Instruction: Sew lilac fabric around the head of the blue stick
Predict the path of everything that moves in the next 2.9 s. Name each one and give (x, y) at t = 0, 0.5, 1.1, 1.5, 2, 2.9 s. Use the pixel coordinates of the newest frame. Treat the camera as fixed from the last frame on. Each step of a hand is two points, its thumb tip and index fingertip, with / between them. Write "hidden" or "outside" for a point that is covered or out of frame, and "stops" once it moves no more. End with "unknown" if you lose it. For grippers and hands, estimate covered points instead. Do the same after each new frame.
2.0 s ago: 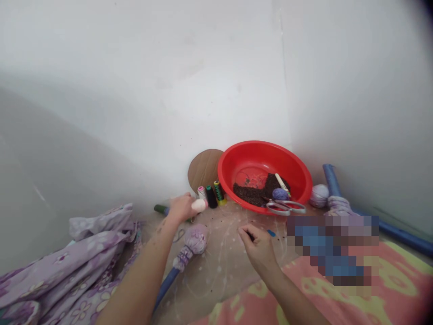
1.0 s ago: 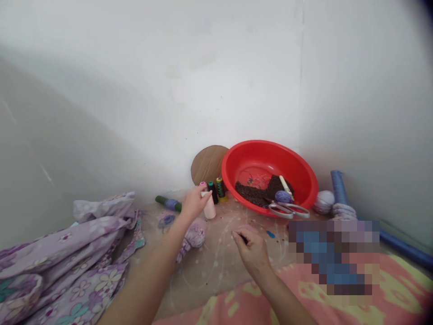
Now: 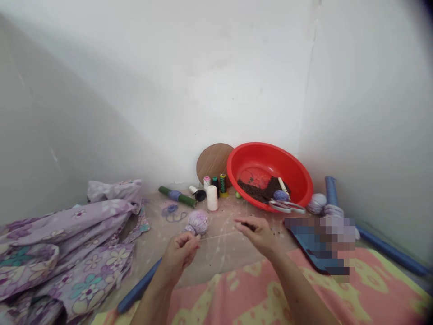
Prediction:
blue stick with lilac fabric head: (188, 231) (188, 231) (188, 231) (188, 231) (182, 237) (184, 243)
sewing needle with white thread: (234, 223) (258, 218) (265, 214) (247, 220) (207, 221) (220, 233)
left hand: (199, 237)/(193, 250) (181, 233)/(170, 247) (191, 248)/(182, 259) (230, 322)/(239, 313) (184, 230)/(184, 229) (193, 241)/(189, 231)
right hand: (238, 226)/(233, 222) (265, 220)/(259, 218) (270, 217)/(264, 214) (251, 222)/(247, 217) (211, 225)/(207, 226) (224, 235)/(221, 238)

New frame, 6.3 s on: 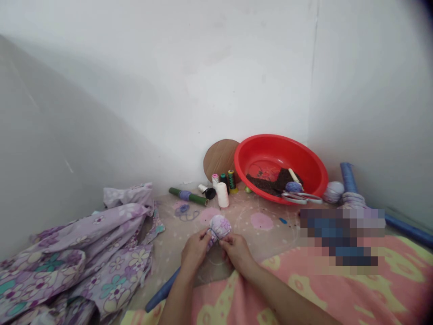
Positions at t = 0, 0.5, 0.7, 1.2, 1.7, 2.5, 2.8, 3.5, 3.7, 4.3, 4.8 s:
sewing needle with white thread: (219, 239) (220, 240) (220, 239) (220, 239) (219, 239) (220, 236) (220, 230) (225, 217) (238, 214) (296, 193) (233, 226)
right hand: (221, 242)/(220, 248) (224, 244)/(223, 253) (224, 241)/(222, 252) (224, 242)/(222, 251) (222, 242)/(220, 251) (224, 239)/(220, 245) (225, 237)/(220, 229) (227, 220)/(225, 222) (242, 207)/(241, 211) (299, 195)/(294, 190) (235, 226)/(234, 225)

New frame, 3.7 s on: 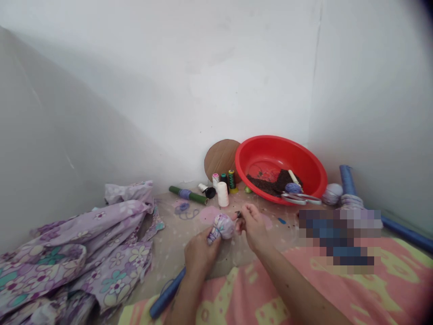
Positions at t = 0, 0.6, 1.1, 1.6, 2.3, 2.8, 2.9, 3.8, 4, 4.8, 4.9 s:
sewing needle with white thread: (239, 212) (297, 193) (233, 225) (239, 220) (277, 200) (242, 220) (234, 226) (258, 208) (271, 203) (280, 200) (293, 194)
left hand: (219, 237)/(215, 228) (217, 236)/(213, 228) (215, 234)/(212, 229) (214, 233)/(213, 227) (214, 233)/(214, 229) (213, 231)/(213, 230) stops
right hand: (242, 206)/(241, 210) (300, 195)/(294, 190) (235, 224)/(235, 224) (239, 219)/(240, 227) (279, 201)/(278, 198) (244, 219)/(243, 220) (238, 225)/(236, 225) (259, 207)/(259, 211) (273, 203)/(272, 204) (280, 201)/(277, 198) (293, 198)/(292, 192)

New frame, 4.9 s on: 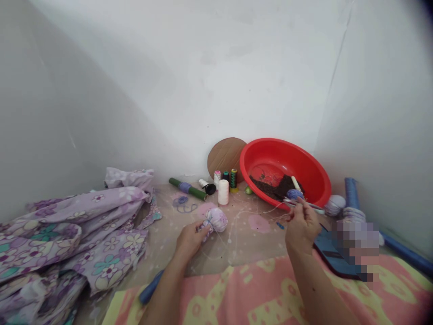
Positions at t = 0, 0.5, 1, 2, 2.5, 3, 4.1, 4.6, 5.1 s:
sewing needle with white thread: (298, 200) (247, 214) (235, 223) (229, 225) (250, 210) (262, 206) (281, 202) (282, 201) (270, 204)
right hand: (297, 204)/(296, 198) (248, 215)/(248, 217) (236, 225)/(236, 229) (230, 225)/(232, 233) (252, 211)/(252, 217) (263, 206)/(263, 211) (281, 202)/(282, 206) (282, 202)/(282, 205) (272, 206)/(267, 206)

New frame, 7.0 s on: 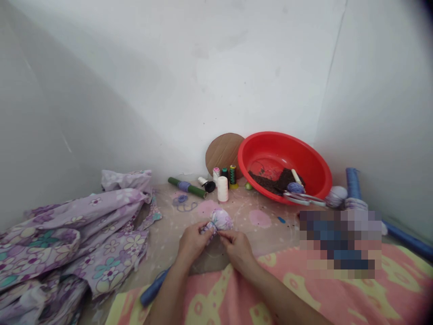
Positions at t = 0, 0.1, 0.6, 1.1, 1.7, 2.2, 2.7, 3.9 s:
sewing needle with white thread: (218, 231) (218, 231) (218, 232) (218, 232) (218, 229) (217, 229) (225, 221) (288, 169)
left hand: (213, 229)/(213, 226) (213, 229)/(213, 226) (213, 228)/(214, 231) (213, 229)/(214, 230) (212, 227)/(213, 224) (212, 227)/(212, 225) (219, 234)/(214, 229) (219, 236)/(214, 233)
right hand: (222, 238)/(213, 233) (223, 238)/(214, 233) (223, 237)/(218, 241) (223, 237)/(217, 240) (224, 234)/(221, 234) (221, 241)/(216, 230) (230, 228)/(224, 223) (290, 172)/(288, 167)

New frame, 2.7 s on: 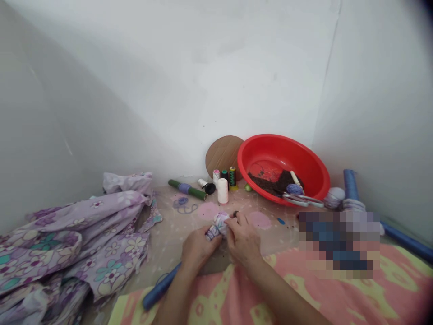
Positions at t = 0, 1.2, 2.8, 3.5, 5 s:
sewing needle with white thread: (226, 222) (286, 171) (227, 237) (227, 254) (233, 219)
left hand: (219, 235)/(215, 231) (220, 237)/(215, 234) (213, 234)/(210, 224) (212, 233)/(210, 222) (199, 222)/(200, 224)
right hand: (231, 229)/(225, 224) (289, 174)/(287, 169) (227, 242)/(228, 247) (230, 259)/(231, 260) (235, 219)/(235, 226)

